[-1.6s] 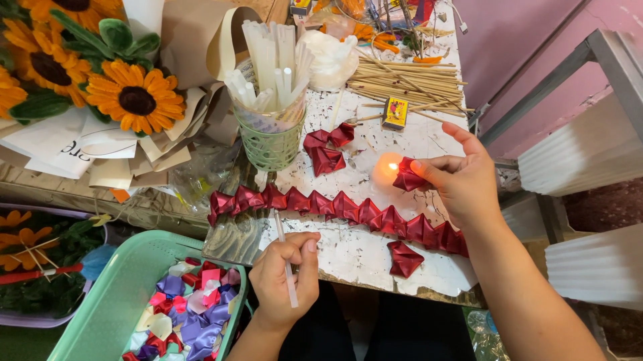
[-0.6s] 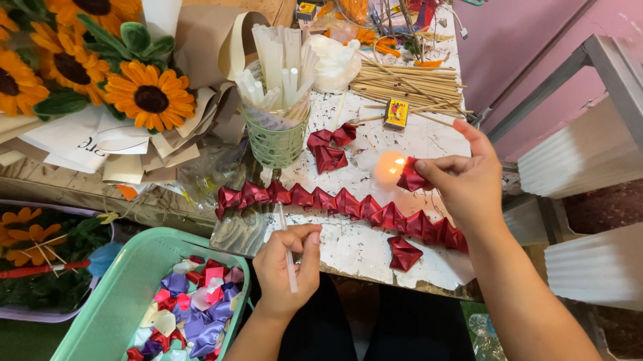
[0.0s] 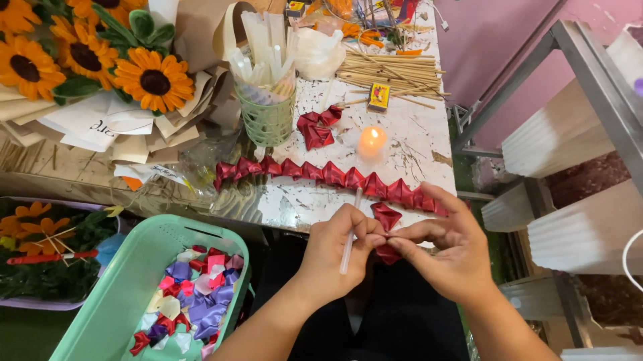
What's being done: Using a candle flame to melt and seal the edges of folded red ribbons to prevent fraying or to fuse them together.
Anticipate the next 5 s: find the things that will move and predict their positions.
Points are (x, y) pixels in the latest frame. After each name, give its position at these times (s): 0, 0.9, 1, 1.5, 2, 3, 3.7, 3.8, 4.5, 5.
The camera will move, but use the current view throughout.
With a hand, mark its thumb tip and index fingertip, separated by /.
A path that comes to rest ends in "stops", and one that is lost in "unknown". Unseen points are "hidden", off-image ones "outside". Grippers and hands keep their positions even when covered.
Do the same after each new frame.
translucent glue stick: (351, 233) (325, 172) (323, 166) (331, 282) (330, 279) (339, 263) (337, 255) (319, 242) (297, 213) (320, 241)
folded red ribbon petal: (388, 251) (363, 201) stops
folded red ribbon petal: (318, 136) (336, 144) (339, 145) (391, 249) (394, 272) (386, 276) (376, 259) (381, 231) (366, 219) (366, 259)
left hand: (381, 235)/(360, 240) (310, 155)/(317, 146) (336, 164)/(330, 163) (370, 265)/(352, 291) (380, 274)/(350, 272) (383, 269)/(356, 258) (368, 251)/(344, 248) (355, 238)/(329, 241) (333, 209)/(311, 211) (354, 240)/(328, 236)
right hand: (394, 243)/(425, 185) (391, 193)/(397, 177) (395, 197)/(400, 174) (396, 250)/(399, 220) (407, 264)/(436, 223) (397, 273)/(427, 224) (385, 247)/(432, 211) (392, 217)/(434, 185) (373, 205)/(395, 161) (369, 243)/(384, 196)

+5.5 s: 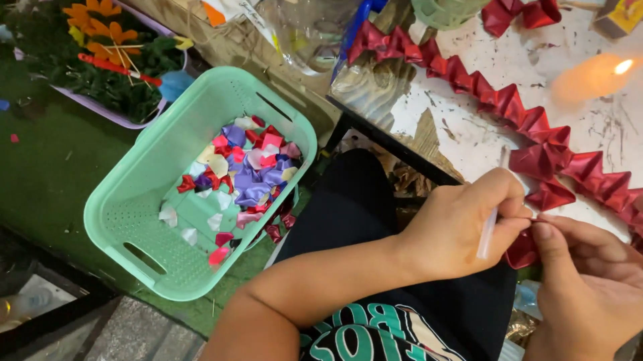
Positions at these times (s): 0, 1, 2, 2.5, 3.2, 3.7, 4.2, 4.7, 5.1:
translucent glue stick: (491, 216) (451, 139) (452, 136) (586, 241) (562, 187) (477, 88) (316, 54) (401, 92) (402, 93)
folded red ribbon petal: (523, 247) (594, 117) (595, 137) (516, 258) (506, 180) (501, 29) stops
chain of red ribbon petals: (507, 105) (507, 105) (507, 105) (507, 105) (507, 105) (507, 105) (507, 105) (506, 131) (510, 140)
left hand: (521, 220)/(508, 206) (494, 139)/(462, 148) (500, 141)/(466, 144) (612, 263)/(602, 266) (598, 200)/(598, 189) (512, 91)/(499, 98) (349, 53)/(328, 39) (423, 113)/(405, 109) (426, 115)/(406, 108)
right hand: (540, 216)/(549, 216) outside outside (615, 278)/outside (634, 285)/outside outside outside/(623, 251) outside/(615, 236) outside/(616, 264)

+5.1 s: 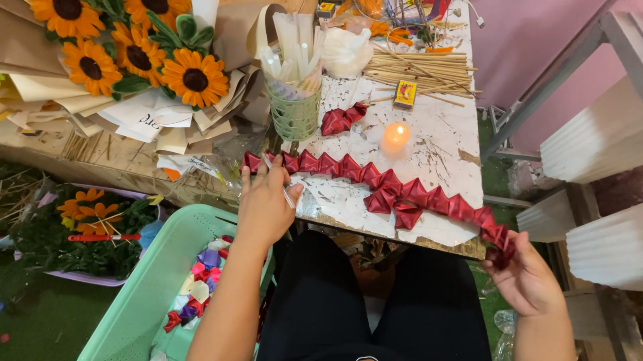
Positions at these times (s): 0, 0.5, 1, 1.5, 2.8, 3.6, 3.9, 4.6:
translucent glue stick: (278, 180) (315, 190) hidden hidden (482, 247) (409, 235) (401, 234) (351, 130)
left hand: (299, 187)/(286, 187) (319, 185)/(315, 181) (347, 195)/(352, 189) (378, 212)/(395, 202) (462, 265)/(486, 252) (423, 240)/(415, 240) (420, 242)/(408, 239) (347, 140)/(352, 138)
right hand: (524, 233)/(496, 235) (534, 251)/(532, 240) (533, 260)/(539, 235) (528, 263)/(533, 238) (524, 266)/(530, 243) (514, 249)/(513, 236) (512, 244)/(514, 231) (527, 230)/(541, 228)

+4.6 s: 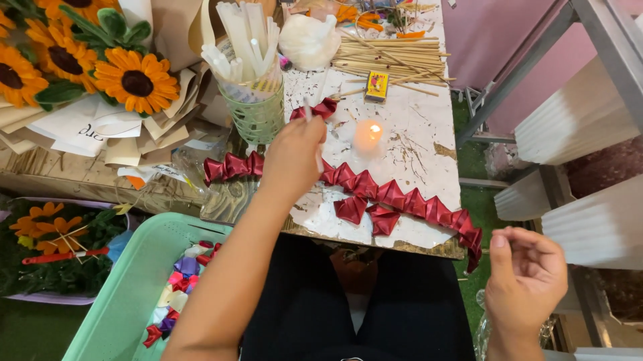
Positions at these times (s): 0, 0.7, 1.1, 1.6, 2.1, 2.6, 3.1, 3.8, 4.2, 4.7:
translucent glue stick: (313, 135) (316, 128) (323, 148) (337, 185) (380, 320) (352, 280) (282, 243) (269, 237) stops
folded red ribbon petal: (300, 116) (323, 136) (320, 145) stops
folded red ribbon petal: (325, 107) (325, 107) (331, 109) (370, 169) (428, 273) (416, 265) (408, 134) (391, 124) stops
left hand: (311, 146)/(315, 144) (314, 133)/(316, 123) (305, 117)/(324, 111) (332, 200)/(343, 198) (417, 320)/(403, 325) (393, 289)/(361, 286) (323, 237)/(296, 242) (306, 230)/(280, 236) stops
right hand: (500, 235)/(514, 234) (500, 279)/(537, 267) (502, 288)/(530, 283) (460, 304)/(466, 269) (424, 299)/(425, 274) (412, 287)/(433, 267) (405, 149)/(438, 135) (388, 135)/(420, 122) stops

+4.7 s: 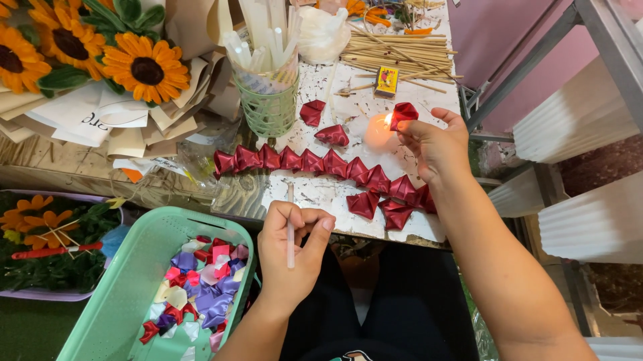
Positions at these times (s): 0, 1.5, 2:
translucent glue stick: (290, 227) (331, 264) hidden
folded red ribbon petal: (404, 116) (408, 237) (425, 159)
left hand: (328, 220)/(302, 228) (385, 260)/(346, 253) (321, 120)/(337, 105)
right hand: (403, 127)/(435, 114) (410, 260)/(445, 204) (432, 169)/(441, 151)

